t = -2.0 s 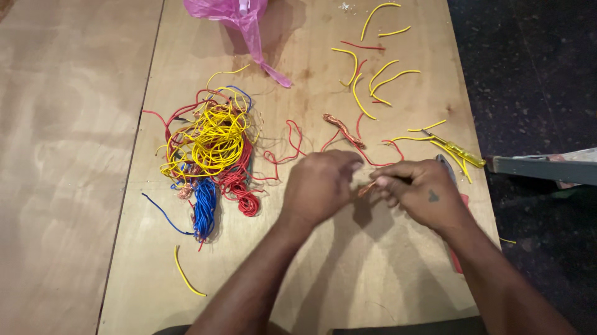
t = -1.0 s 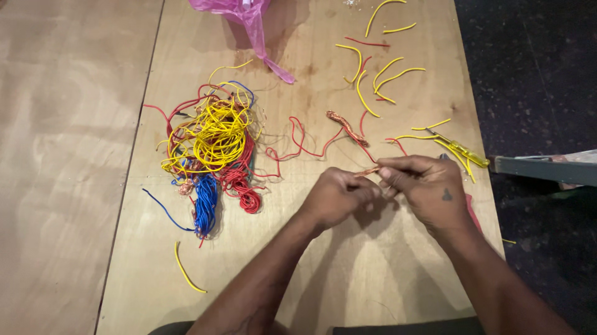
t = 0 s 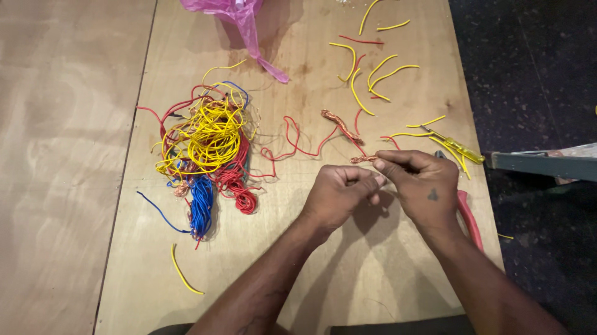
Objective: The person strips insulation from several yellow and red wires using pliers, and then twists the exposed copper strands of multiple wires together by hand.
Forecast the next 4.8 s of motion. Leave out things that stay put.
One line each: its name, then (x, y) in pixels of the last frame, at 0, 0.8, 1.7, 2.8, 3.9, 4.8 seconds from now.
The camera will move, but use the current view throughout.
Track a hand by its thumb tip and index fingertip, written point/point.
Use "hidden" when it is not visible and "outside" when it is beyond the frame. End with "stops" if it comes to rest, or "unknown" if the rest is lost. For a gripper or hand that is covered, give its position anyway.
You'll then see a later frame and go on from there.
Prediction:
twisted copper wire bundle: (366, 159) (359, 168) (365, 164) (373, 171) (383, 178) (359, 156)
left hand: (380, 179)/(382, 192) (346, 163)/(348, 146) (359, 164)/(362, 168) (360, 171)/(363, 164) (361, 175)/(362, 168) (348, 160)/(348, 152)
right hand: (380, 162)/(381, 153) (373, 170)/(370, 160) (377, 160)/(356, 159) (378, 167)/(376, 159) (397, 146)/(394, 136) (357, 191)/(353, 182)

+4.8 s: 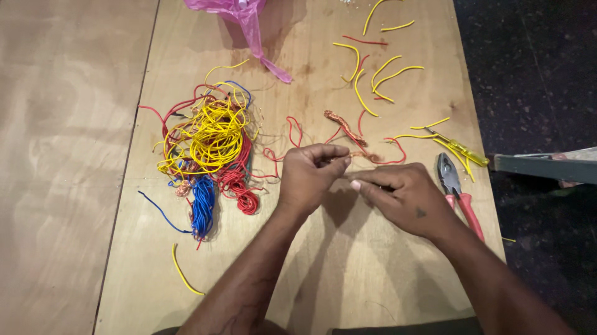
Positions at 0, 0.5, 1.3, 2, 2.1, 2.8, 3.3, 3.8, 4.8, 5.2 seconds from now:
twisted copper wire bundle: (362, 155) (377, 174) (367, 142) (367, 146) (353, 158) (361, 157) (373, 190) (351, 175) (346, 182) (360, 187)
left hand: (351, 159)/(351, 152) (358, 165)/(362, 154) (349, 155)/(351, 146) (346, 159)/(350, 151) (345, 160)/(348, 153) (350, 164)/(350, 157) (353, 182)/(357, 185) (339, 168)/(340, 165) (346, 177)/(348, 173) (355, 182)/(358, 192)
right hand: (359, 190)/(355, 182) (366, 175)/(357, 178) (364, 178)/(360, 179) (363, 177)/(363, 174) (357, 182)/(355, 175) (368, 164)/(368, 153) (369, 177)/(364, 185) (363, 172)/(361, 161) (352, 187)/(351, 198) (365, 188)/(358, 179)

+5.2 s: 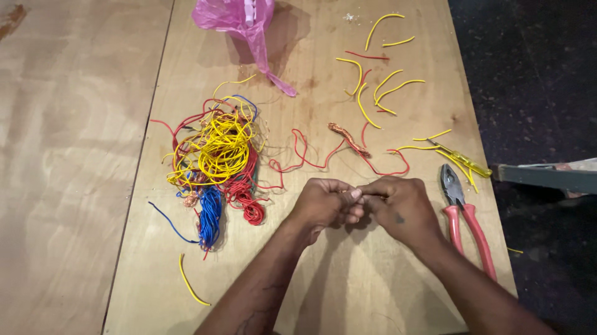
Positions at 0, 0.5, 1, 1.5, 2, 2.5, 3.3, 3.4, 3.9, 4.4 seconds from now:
twisted copper wire bundle: (362, 196) (359, 194) (353, 182) stops
long red wire: (327, 159) (327, 159) (329, 160) (349, 168) (279, 173) (295, 155) (364, 174) (352, 164) (328, 146) (359, 176)
red-handled pliers: (461, 208) (461, 208) (461, 208) (461, 208) (461, 208) (461, 208) (461, 208) (461, 208) (440, 208) (366, 238)
left hand: (358, 192)/(360, 201) (356, 189)/(360, 185) (314, 155)/(307, 154) (328, 155)/(332, 154) (236, 106)/(246, 97) (191, 113)/(200, 106) (342, 188)/(341, 195) (333, 178)/(333, 186) (325, 168)/(334, 166) (326, 179)/(332, 174)
right hand: (367, 197)/(361, 189) (370, 198)/(363, 197) (385, 190)/(394, 182) (394, 180)/(402, 163) (331, 261)/(340, 254) (420, 162)/(414, 171) (438, 159)/(439, 167) (441, 178)/(464, 180) (423, 209)/(436, 227) (362, 251)/(356, 241)

